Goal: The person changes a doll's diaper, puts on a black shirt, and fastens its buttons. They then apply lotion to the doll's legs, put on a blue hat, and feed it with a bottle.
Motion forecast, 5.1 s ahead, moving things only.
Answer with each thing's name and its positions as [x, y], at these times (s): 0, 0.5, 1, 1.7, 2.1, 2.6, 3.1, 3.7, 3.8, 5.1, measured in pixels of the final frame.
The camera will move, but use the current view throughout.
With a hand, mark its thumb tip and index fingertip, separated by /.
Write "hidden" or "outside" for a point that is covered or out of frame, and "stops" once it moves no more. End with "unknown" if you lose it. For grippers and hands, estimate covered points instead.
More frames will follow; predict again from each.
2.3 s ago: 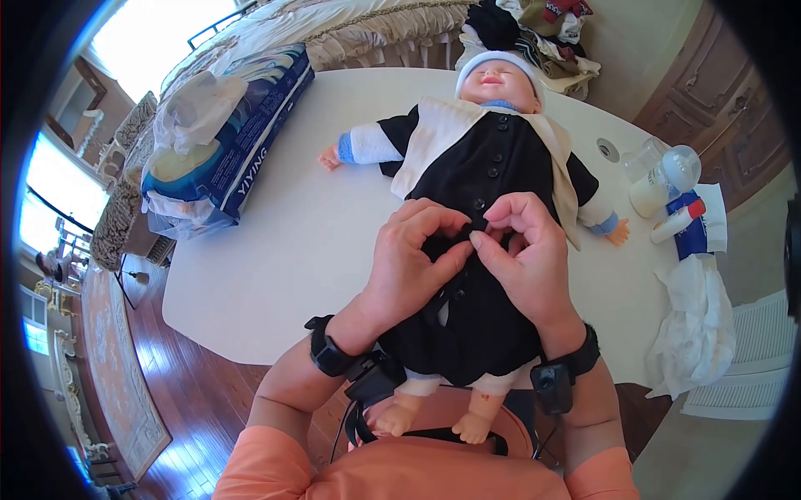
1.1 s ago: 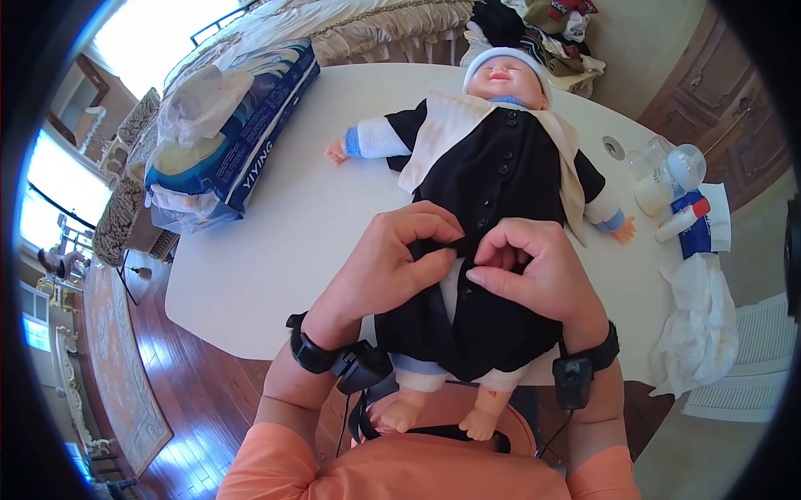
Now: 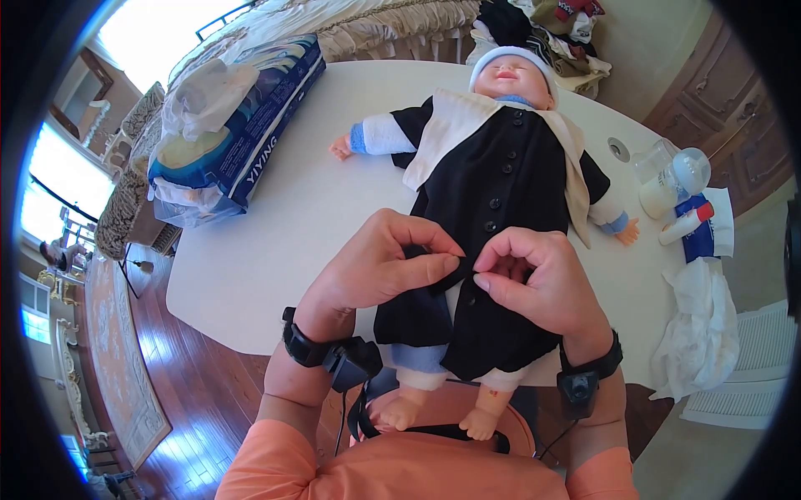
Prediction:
black buttoned shirt with cream collar: [492, 209] [492, 214] [496, 217] [494, 218] [498, 217] [497, 219] [496, 220] [497, 220] [495, 221] [495, 234]
left hand: [452, 263]/[456, 258] [455, 281]/[455, 273] [460, 287]/[462, 274] [466, 288]/[459, 278] [470, 286]/[463, 279] [472, 293]/[467, 283] [468, 289]/[465, 278] [468, 282]/[469, 267] [468, 282]/[470, 268] [424, 298]/[428, 289]
right hand: [485, 280]/[488, 273] [486, 279]/[495, 269] [487, 281]/[496, 268] [490, 282]/[502, 268] [488, 275]/[500, 263] [494, 273]/[506, 261] [494, 273]/[507, 262] [493, 277]/[506, 264] [491, 277]/[505, 264] [487, 306]/[495, 302]

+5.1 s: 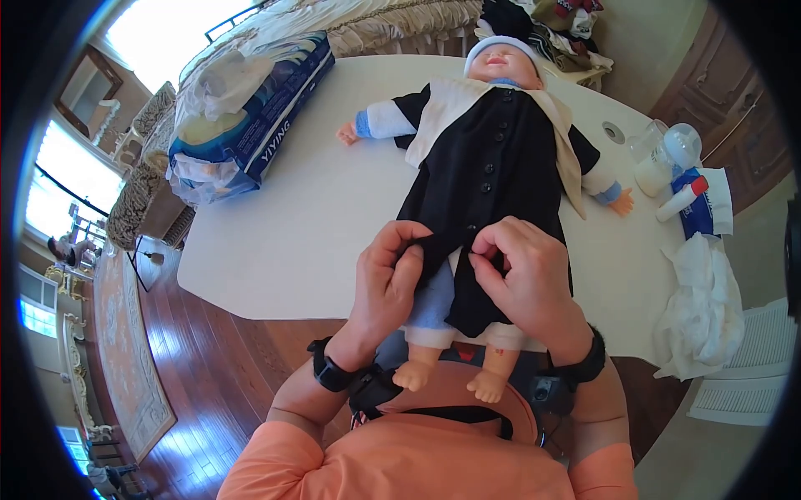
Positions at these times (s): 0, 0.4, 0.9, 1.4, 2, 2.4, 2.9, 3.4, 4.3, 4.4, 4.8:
left hand: [422, 249]/[426, 242] [451, 260]/[452, 243] [455, 263]/[457, 250] [441, 253]/[450, 251] [448, 269]/[456, 256] [459, 267]/[454, 257] [459, 267]/[455, 257] [466, 269]/[454, 257] [458, 253]/[454, 253] [462, 255]/[458, 253] [461, 270]/[462, 247]

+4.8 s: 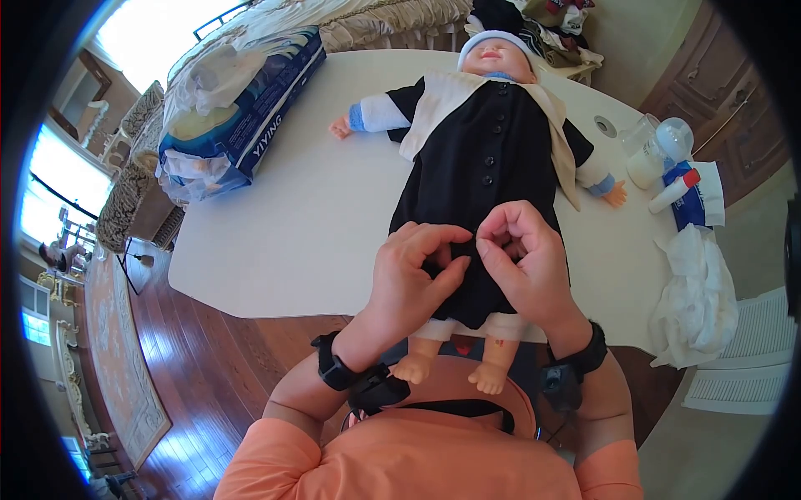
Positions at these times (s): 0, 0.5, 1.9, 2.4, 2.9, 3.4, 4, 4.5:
black buttoned shirt with cream collar: [486, 182] [486, 190] [497, 223] [493, 207] [497, 192] [508, 128] [477, 184] [475, 183]
baby doll: [488, 162] [488, 162] [488, 162] [483, 175] [485, 169] [494, 140] [475, 163] [479, 165]
left hand: [459, 261]/[461, 238] [467, 257]/[456, 245] [451, 326]/[451, 312] [503, 373]/[532, 362] [516, 347]/[557, 309] [554, 326]/[575, 274] [523, 338]/[564, 318] [441, 292]/[463, 277]
right hand: [483, 241]/[489, 229] [494, 244]/[497, 236] [574, 301]/[577, 285] [560, 286]/[560, 260] [558, 330]/[555, 322] [489, 280]/[496, 260] [473, 314]/[466, 302] [495, 393]/[490, 386]

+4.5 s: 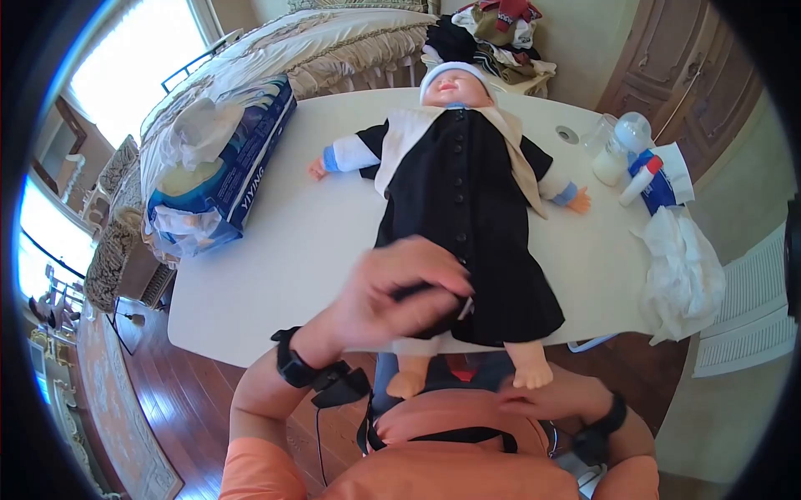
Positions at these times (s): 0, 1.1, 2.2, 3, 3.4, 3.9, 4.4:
black buttoned shirt with cream collar: [461, 212] [457, 213] [460, 214] [448, 207] [441, 211] [463, 214] [466, 213]
baby doll: [458, 194] [458, 194] [458, 194] [451, 181] [451, 181] [474, 178] [477, 178]
left hand: [445, 311]/[463, 295] [381, 303]/[397, 276] [368, 182]/[362, 174] [369, 144]/[374, 133] [385, 154]/[389, 121] [373, 148]/[373, 120] [407, 155]/[406, 152]
right hand: [507, 399]/[501, 394] [481, 358]/[494, 305] [550, 302]/[552, 305] [552, 302]/[554, 306] [550, 303]/[553, 307] [550, 301]/[555, 302] [561, 255]/[565, 253]

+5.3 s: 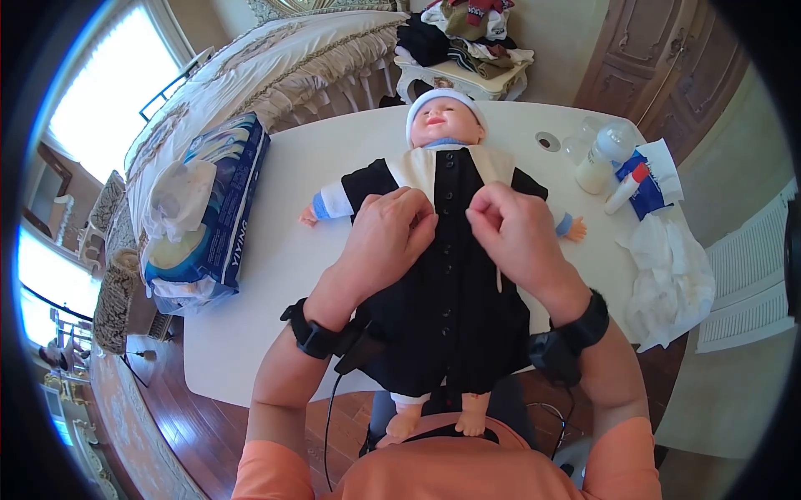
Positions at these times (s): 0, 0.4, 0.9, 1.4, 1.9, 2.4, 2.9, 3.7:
black buttoned shirt with cream collar: [447, 256] [451, 256] [451, 258] [452, 258] [447, 259] [463, 258] [456, 259] [456, 264]
left hand: [431, 222]/[420, 221] [444, 262]/[445, 253] [434, 274]/[447, 269] [431, 277]/[445, 274] [418, 271]/[423, 246] [458, 284]/[458, 250] [400, 227]/[413, 229] [413, 236]/[407, 258]
right hand: [477, 211]/[486, 209] [486, 238]/[498, 209] [511, 240]/[508, 219] [491, 257]/[487, 250] [479, 250]/[482, 221] [491, 266]/[489, 248] [491, 266]/[492, 253] [502, 262]/[499, 257]

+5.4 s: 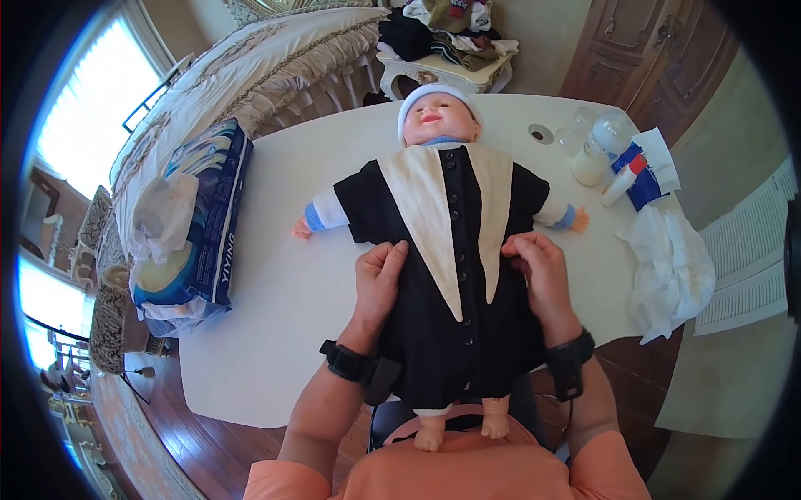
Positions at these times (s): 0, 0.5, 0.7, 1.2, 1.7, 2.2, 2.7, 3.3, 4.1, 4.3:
white lotion bottle with red cap: [623, 181] [623, 181] [623, 181] [623, 181] [623, 181] [623, 181] [623, 181] [623, 181] [630, 217] [597, 264]
left hand: [405, 242]/[394, 272] [405, 243]/[395, 274] [405, 243]/[395, 273] [406, 245]/[395, 274] [371, 232]/[372, 235] [344, 233]/[337, 218] [346, 229]/[346, 220] [471, 312]/[483, 279] [454, 285]/[469, 257] [456, 282]/[470, 256]
right hand: [520, 237]/[513, 243] [511, 221]/[510, 233] [512, 222]/[510, 233] [511, 222]/[510, 233] [509, 221]/[511, 232] [516, 226]/[516, 235] [542, 274]/[539, 277] [615, 231]/[620, 224] [622, 213]/[626, 206] [586, 271]/[594, 249]

